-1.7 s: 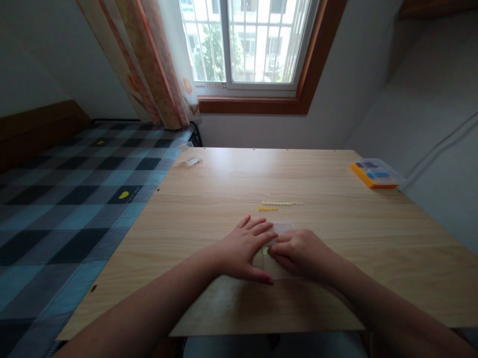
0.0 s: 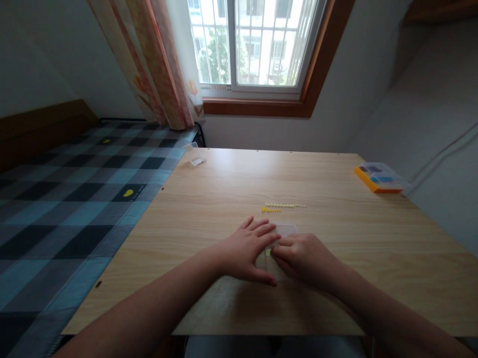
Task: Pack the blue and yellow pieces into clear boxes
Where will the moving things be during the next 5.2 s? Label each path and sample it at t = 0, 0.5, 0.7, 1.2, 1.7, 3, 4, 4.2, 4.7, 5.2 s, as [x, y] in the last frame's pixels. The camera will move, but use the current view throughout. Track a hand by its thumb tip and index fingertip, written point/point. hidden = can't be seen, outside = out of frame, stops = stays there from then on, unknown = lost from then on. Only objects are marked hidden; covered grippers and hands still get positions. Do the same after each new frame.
small pale yellow bead: [267, 204] [267, 204] [267, 204] [264, 201] [264, 202] [263, 199] [284, 255] [275, 260] [269, 262] [268, 258]
right hand: [277, 256]/[285, 264] [289, 242]/[289, 248] [293, 216]/[291, 222] [266, 197]/[264, 200] [265, 198]/[264, 199] [266, 197]/[261, 199] [288, 248]/[289, 257] [279, 259]/[282, 268] [273, 267]/[283, 275] [276, 260]/[278, 270]

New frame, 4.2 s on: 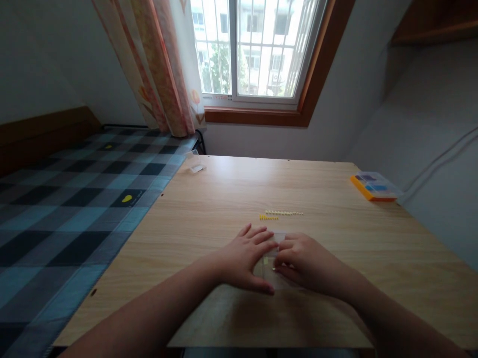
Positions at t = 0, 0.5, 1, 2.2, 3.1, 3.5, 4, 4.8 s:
right hand: [277, 268]/[280, 277] [271, 276]/[280, 285] [274, 269]/[276, 280] [271, 275]/[279, 284] [273, 263]/[280, 273] [272, 263]/[280, 272] [273, 262]/[280, 272] [278, 252]/[278, 257]

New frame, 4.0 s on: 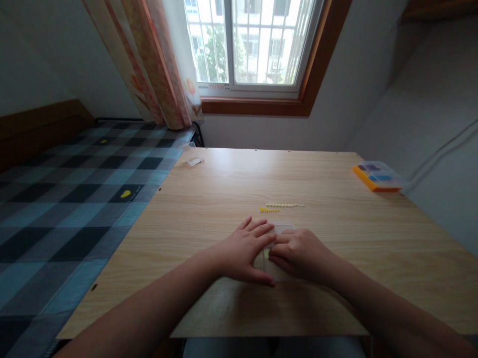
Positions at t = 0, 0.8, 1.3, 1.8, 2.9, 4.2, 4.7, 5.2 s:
small pale yellow bead: [267, 204] [267, 204] [267, 204] [264, 203] [264, 195] [284, 259] [282, 258] [279, 259]
right hand: [273, 254]/[280, 263] [278, 244]/[278, 249] [276, 202]/[275, 204] [267, 201]/[265, 203] [267, 197]/[266, 198] [291, 257]/[297, 267] [287, 256]/[291, 263] [288, 264]/[288, 267]

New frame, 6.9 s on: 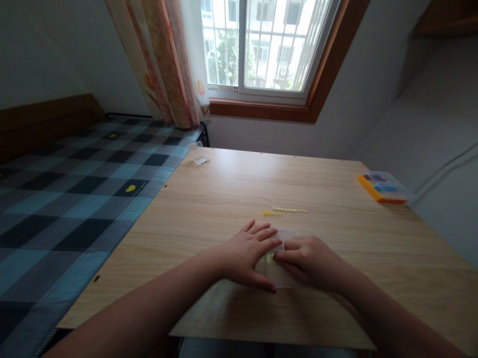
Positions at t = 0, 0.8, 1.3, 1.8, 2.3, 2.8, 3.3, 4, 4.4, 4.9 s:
small pale yellow bead: [273, 208] [273, 208] [273, 208] [273, 208] [273, 208] [274, 207] [271, 205] [287, 241] [278, 264] [276, 262]
right hand: [281, 263]/[288, 271] [281, 263]/[287, 273] [280, 262]/[288, 272] [295, 235]/[287, 235] [298, 212]/[292, 211] [277, 205]/[275, 205] [274, 204]/[270, 204] [288, 239]/[285, 243] [285, 264]/[283, 274] [283, 262]/[287, 273]

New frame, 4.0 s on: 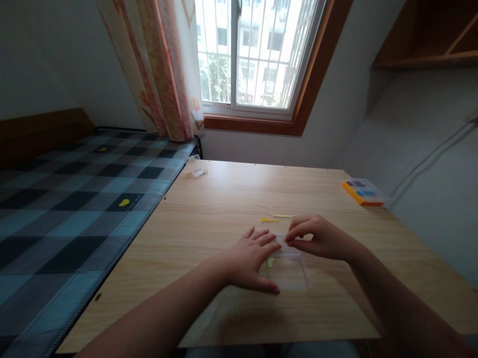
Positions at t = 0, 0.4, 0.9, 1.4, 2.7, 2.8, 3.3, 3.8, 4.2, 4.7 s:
small pale yellow bead: [287, 244] [280, 268] [278, 266] [275, 265] [277, 262] [276, 262] [274, 265] [274, 265] [272, 263] hidden
right hand: [288, 242]/[285, 246] [286, 267]/[285, 277] [284, 266]/[289, 276] [283, 265]/[285, 276] [288, 262]/[284, 270] [289, 263]/[285, 272] [285, 266]/[291, 277] [285, 267]/[289, 276] [289, 233]/[282, 232] [285, 216]/[276, 214]

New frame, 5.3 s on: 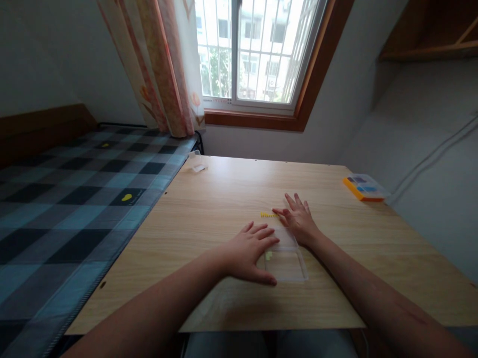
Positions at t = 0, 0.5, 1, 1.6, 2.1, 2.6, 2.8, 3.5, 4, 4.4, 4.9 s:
small pale yellow bead: hidden hidden [298, 202] [298, 202] [305, 206] [290, 239] [279, 265] [277, 265] [270, 256] stops
right hand: [282, 210]/[273, 209] [281, 200]/[275, 203] [311, 189]/[301, 194] [301, 203]/[297, 202] [307, 206]/[305, 207] [293, 238]/[290, 242] [286, 265]/[282, 273] [287, 265]/[286, 275] [287, 263]/[284, 271] [285, 263]/[286, 274] [285, 265]/[282, 273]

